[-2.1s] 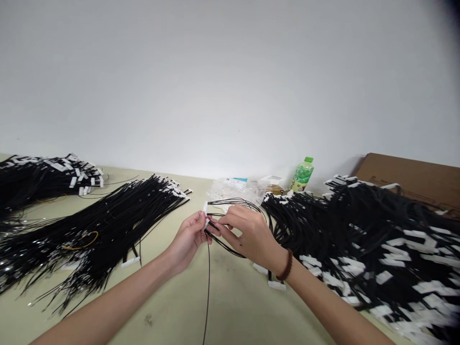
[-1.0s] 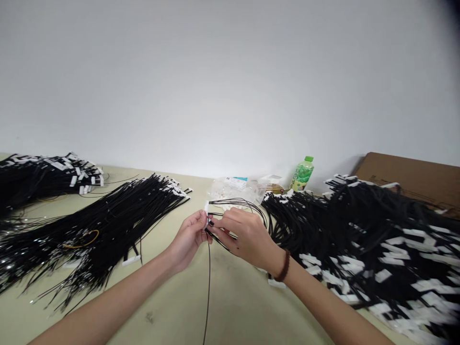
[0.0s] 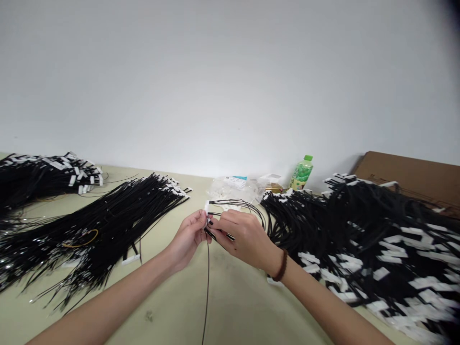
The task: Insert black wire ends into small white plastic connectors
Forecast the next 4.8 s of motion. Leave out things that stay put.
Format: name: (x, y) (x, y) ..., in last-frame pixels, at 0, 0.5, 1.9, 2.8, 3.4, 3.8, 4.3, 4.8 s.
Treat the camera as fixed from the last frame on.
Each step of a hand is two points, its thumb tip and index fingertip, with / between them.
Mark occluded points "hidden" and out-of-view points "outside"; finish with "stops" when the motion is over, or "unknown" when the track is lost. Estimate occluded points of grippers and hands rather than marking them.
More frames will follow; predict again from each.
black wire harness with white connectors: (231, 209) (233, 210) (234, 211) (233, 208) (235, 233) (232, 230) (228, 226) (232, 229)
right hand: (215, 230)/(216, 233) (215, 231)/(217, 235) (213, 234)/(218, 238) (217, 226)/(217, 232) (259, 194)/(254, 192) (266, 190)/(258, 187) (319, 226)/(311, 212) (335, 288)/(326, 280)

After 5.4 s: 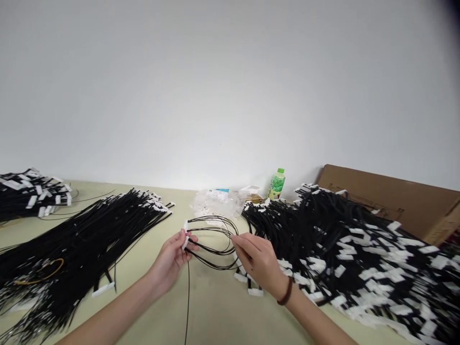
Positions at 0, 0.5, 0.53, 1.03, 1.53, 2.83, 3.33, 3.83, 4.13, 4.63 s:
black wire harness with white connectors: (212, 243) (215, 248) (216, 249) (213, 241) (210, 238) (208, 235) (205, 230) stops
left hand: (190, 231)/(193, 236) (193, 234)/(195, 238) (194, 234)/(195, 238) (191, 232)/(192, 236) (188, 231)/(189, 238) (185, 229)/(188, 235) (183, 227)/(185, 232) (182, 228)/(184, 233) (181, 230)/(182, 232) (183, 230)/(186, 233)
right hand: (237, 245)/(231, 240) (234, 270)/(225, 263) (234, 271)/(225, 264) (239, 272)/(231, 263) (242, 257)/(235, 253) (231, 288)/(221, 278) (238, 265)/(230, 258) (242, 257)/(236, 255) (239, 271)/(232, 263) (246, 261)/(240, 254)

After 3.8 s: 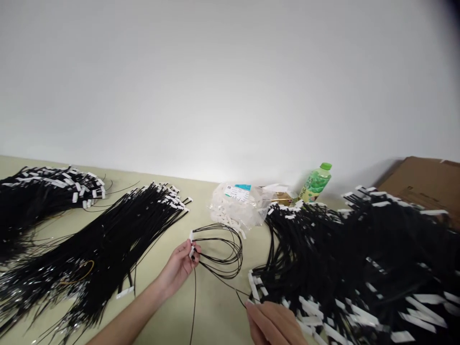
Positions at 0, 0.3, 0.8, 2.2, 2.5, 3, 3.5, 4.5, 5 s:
black wire harness with white connectors: (217, 252) (216, 251) (218, 257) (207, 252) (207, 255) (207, 262) (207, 264) (207, 267) (208, 238)
left hand: (193, 241)/(195, 246) (192, 241)/(193, 244) (194, 242)/(197, 247) (191, 241)/(196, 247) (192, 241)/(195, 250) (194, 244)/(197, 254) (195, 245)/(196, 256) (196, 247)/(199, 259) (187, 237)/(192, 241)
right hand: (256, 315)/(247, 311) (250, 326)/(242, 317) (259, 324)/(253, 318) (210, 267)/(202, 264) (205, 250)/(204, 253) (204, 252)/(202, 254) (204, 252)/(201, 254) (205, 253)/(203, 260) (196, 271)/(188, 272)

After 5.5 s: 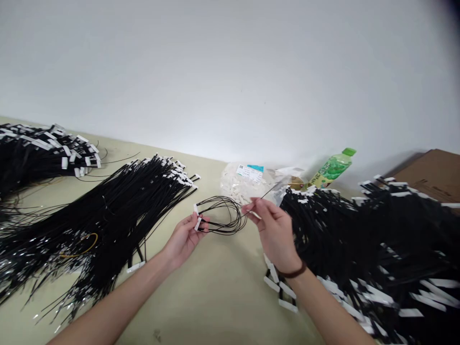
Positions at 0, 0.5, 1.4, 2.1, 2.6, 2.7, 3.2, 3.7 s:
black wire harness with white connectors: (221, 216) (228, 227) (229, 228) (228, 229) (228, 233) (228, 238) (233, 241) (229, 240)
left hand: (199, 215)/(205, 217) (206, 220)/(211, 227) (206, 220)/(210, 227) (206, 220)/(211, 228) (209, 222)/(212, 232) (211, 224)/(214, 234) (212, 228)/(217, 237) (212, 225)/(215, 234)
right hand: (258, 204)/(251, 204) (236, 224)/(231, 223) (232, 228)/(230, 232) (233, 229)/(230, 233) (231, 231)/(228, 233) (228, 232)/(225, 236) (225, 237)/(223, 242) (229, 229)/(224, 222)

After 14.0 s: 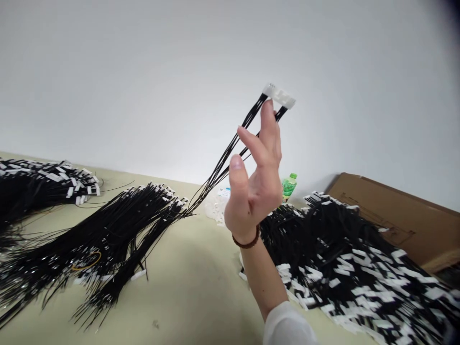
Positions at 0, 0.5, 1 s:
black wire harness with one white connector: (234, 153) (257, 187) (273, 194)
right hand: (244, 162)/(234, 129) (319, 196)/(313, 174) (339, 201)/(340, 184)

